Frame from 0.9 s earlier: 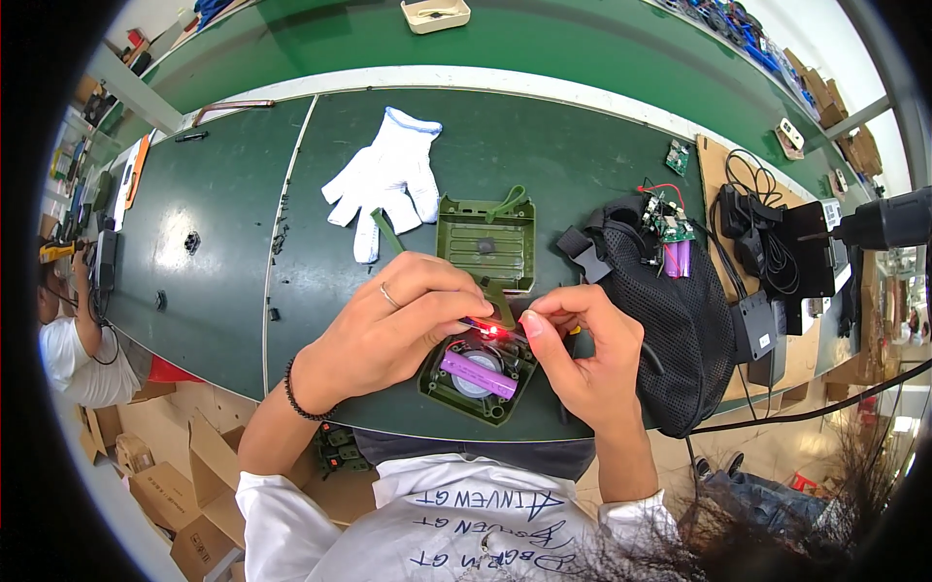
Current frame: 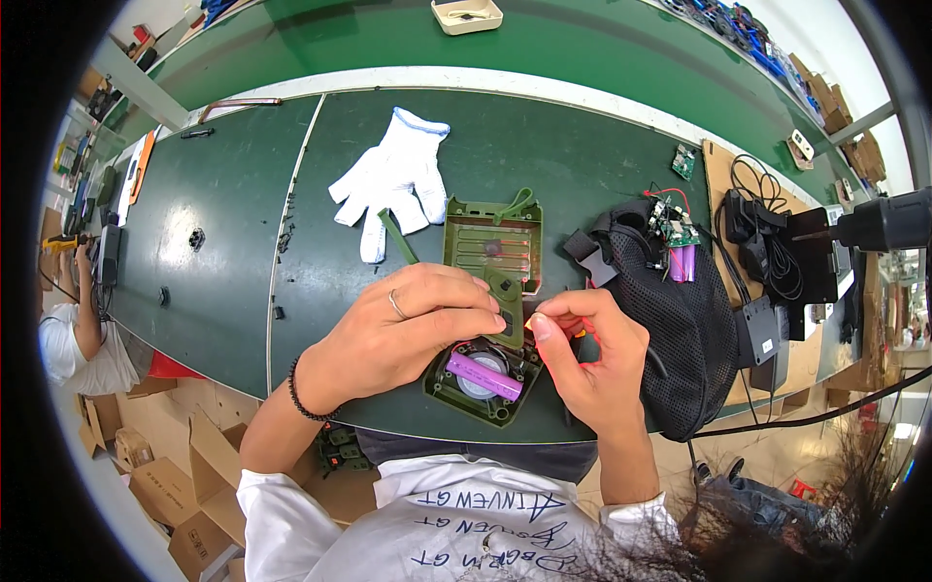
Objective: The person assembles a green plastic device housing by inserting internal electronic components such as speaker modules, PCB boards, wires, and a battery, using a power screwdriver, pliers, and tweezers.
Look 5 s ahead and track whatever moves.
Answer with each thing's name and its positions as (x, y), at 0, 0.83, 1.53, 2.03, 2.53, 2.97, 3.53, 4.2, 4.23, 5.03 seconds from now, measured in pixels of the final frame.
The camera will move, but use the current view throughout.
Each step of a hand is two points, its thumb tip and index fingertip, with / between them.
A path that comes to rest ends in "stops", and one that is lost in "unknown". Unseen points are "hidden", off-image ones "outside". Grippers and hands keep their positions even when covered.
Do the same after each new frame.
green housing with speaker and purple battery: (481, 378) (482, 378) (482, 379) (481, 380) (481, 380) (481, 381) (481, 381) (490, 377) (490, 378) (440, 368)
green plastic top panel: (504, 306) (509, 307) (503, 306) (503, 305) (508, 309) (509, 310) (507, 308) (511, 322) (510, 322) (443, 328)
tiny white plastic piece: hidden hidden (529, 326) (529, 327) (533, 327) (533, 328) (547, 320) (563, 310) (564, 309) hidden
left hand: (465, 337)/(496, 325) (465, 338)/(497, 330) (472, 339)/(495, 320) (471, 337)/(497, 317) (468, 338)/(495, 318) (467, 339)/(499, 320) (468, 337)/(495, 320) (486, 374)/(523, 357) (491, 379)/(527, 362) (460, 406)/(484, 341)

